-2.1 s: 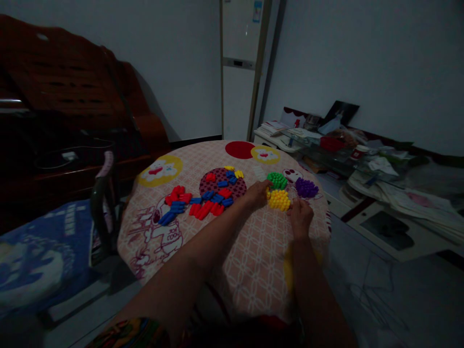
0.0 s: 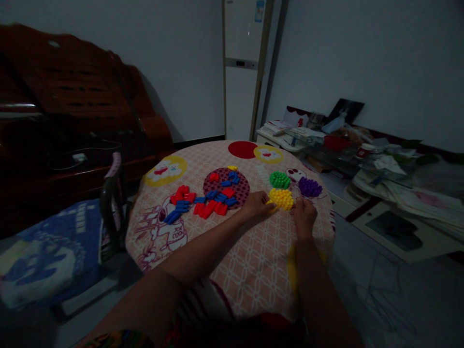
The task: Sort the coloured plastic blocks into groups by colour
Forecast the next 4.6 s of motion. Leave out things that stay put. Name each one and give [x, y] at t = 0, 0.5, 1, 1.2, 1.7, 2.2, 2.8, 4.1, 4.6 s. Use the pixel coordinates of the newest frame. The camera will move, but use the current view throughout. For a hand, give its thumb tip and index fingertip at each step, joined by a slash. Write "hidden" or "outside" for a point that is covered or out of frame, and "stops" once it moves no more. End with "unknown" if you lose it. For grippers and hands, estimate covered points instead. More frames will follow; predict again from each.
yellow plastic block: [233, 168] [233, 168] [233, 168] [233, 168] [233, 168] [233, 168] [238, 172] [266, 200] [270, 202]
left hand: [273, 205]/[267, 204] [278, 212]/[271, 208] [277, 211]/[274, 203] [277, 211]/[274, 203] [276, 211]/[274, 203] [258, 192]/[261, 186] [237, 171]/[234, 171] [269, 206]/[269, 198] [272, 210]/[273, 199]

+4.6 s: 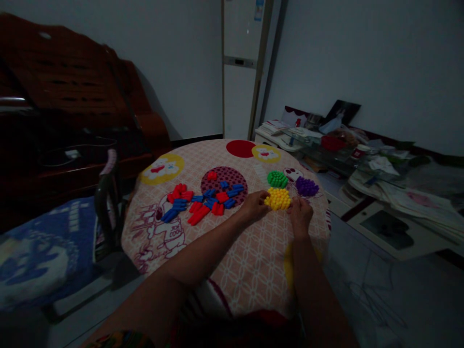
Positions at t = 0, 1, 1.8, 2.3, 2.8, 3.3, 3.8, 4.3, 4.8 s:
red plastic block: hidden hidden hidden hidden hidden hidden hidden [207, 187] [239, 198]
blue plastic block: hidden hidden [226, 206] [226, 206] [232, 205] [232, 209] [239, 207] stops
left hand: [269, 209]/[270, 198] [262, 203]/[265, 196] [192, 181]/[190, 176] [206, 186]/[207, 185] [198, 186]/[202, 182] [201, 187]/[204, 184] [200, 188]/[204, 184] [209, 195]/[211, 182] [236, 196]/[238, 184]
right hand: [296, 198]/[290, 204] [297, 199]/[291, 204] [290, 199]/[287, 203] [233, 210]/[232, 203] [233, 208]/[231, 202] [233, 212]/[228, 202] [239, 211]/[235, 202] [240, 208]/[238, 199] [245, 202]/[244, 193]

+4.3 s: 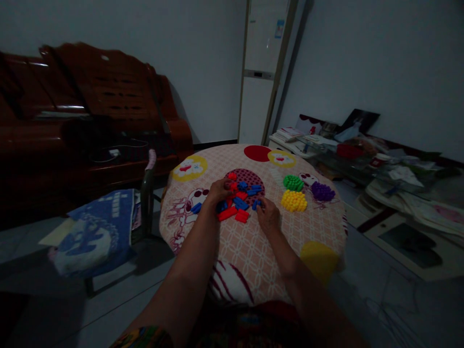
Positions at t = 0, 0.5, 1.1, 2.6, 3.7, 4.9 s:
red plastic block: [228, 186] [258, 197] [282, 197] [321, 207] stops
red plastic block: hidden hidden hidden [250, 192] [337, 208] [326, 209]
left hand: [230, 192]/[232, 181] [257, 194]/[258, 183] [259, 191]/[257, 185] [251, 192]/[249, 185] [267, 193]/[266, 190] [232, 185]/[232, 182]
right hand: [259, 206]/[256, 198] [265, 200]/[263, 193] [285, 200]/[286, 196] [330, 209]/[330, 205] [342, 208]/[339, 207] [335, 211]/[329, 213]

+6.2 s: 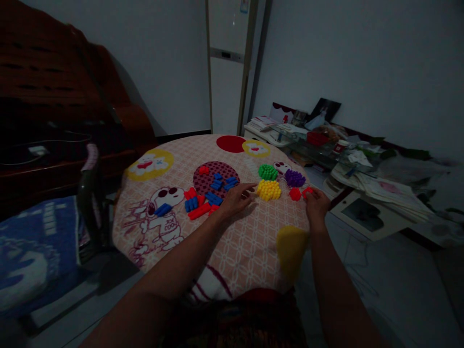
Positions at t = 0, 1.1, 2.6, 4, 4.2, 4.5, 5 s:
red plastic block: [204, 170] [204, 170] [266, 210] [303, 197] [301, 197] [301, 197] hidden
red plastic block: [215, 213] [215, 213] [215, 213] [215, 213] [215, 213] [215, 213] [230, 204]
left hand: [254, 198]/[257, 186] [218, 176]/[221, 168] [267, 203]/[266, 206] [265, 212]/[269, 210] [261, 210]/[267, 207] [235, 197]/[239, 198] [231, 206]/[230, 205]
right hand: [307, 192]/[308, 188] [293, 196]/[288, 199] [268, 208]/[268, 208] [311, 197]/[306, 201] [300, 197]/[296, 200] [278, 203]/[279, 210] [278, 202]/[277, 208]

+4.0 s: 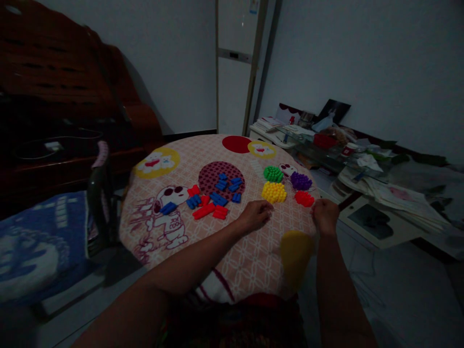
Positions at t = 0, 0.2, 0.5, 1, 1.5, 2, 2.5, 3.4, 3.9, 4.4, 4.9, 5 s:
red plastic block: [220, 213] [220, 213] [220, 213] [236, 205] [272, 213] [279, 214] [312, 206] [309, 205] [309, 204] [309, 203] hidden hidden
left hand: [270, 214]/[274, 213] [266, 212]/[272, 209] [241, 198]/[244, 199] [236, 208]/[235, 206] [273, 214]/[269, 208] [278, 217]/[279, 213] [280, 224]/[282, 218] [277, 226]/[282, 221] [277, 227]/[281, 221] [270, 219]/[274, 217] [205, 186]/[205, 180] [198, 188]/[195, 182]
right hand: [317, 201]/[312, 204] [307, 201]/[302, 204] [284, 206]/[284, 213] [284, 205]/[283, 211] [278, 211]/[272, 209] [278, 216]/[279, 214] [307, 205]/[312, 210] [303, 208]/[310, 209] [305, 207]/[310, 208] [306, 206]/[314, 202] [283, 207]/[282, 211] [283, 208]/[282, 211]

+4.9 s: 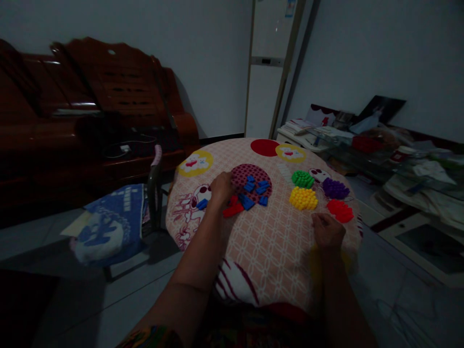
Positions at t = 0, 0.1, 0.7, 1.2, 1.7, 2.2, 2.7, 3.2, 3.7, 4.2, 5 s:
red plastic block: [222, 190] [221, 190] [284, 206] [306, 216] [338, 215] [340, 213] [341, 212] hidden hidden hidden hidden
red plastic block: [234, 200] [234, 200] [234, 200] [234, 200] [234, 200] [234, 200] [234, 200] [235, 199] [293, 207] [335, 207] [330, 207]
left hand: [234, 186]/[235, 180] [228, 187]/[226, 182] [283, 201]/[279, 202] [300, 211]/[295, 219] [299, 217]/[297, 217] [299, 218]/[296, 217] [281, 209]/[284, 210] [234, 201]/[234, 197] [293, 206]/[285, 203] [294, 208]/[289, 205] [285, 207]/[285, 205]
right hand: [313, 215]/[312, 218] [314, 215]/[312, 219] [291, 219]/[291, 206] [307, 222]/[304, 217] [337, 217]/[338, 217] [340, 215]/[344, 215] [325, 213]/[327, 214] [317, 216]/[317, 217] [295, 214]/[291, 211] [334, 205]/[334, 212] [332, 202]/[335, 205]

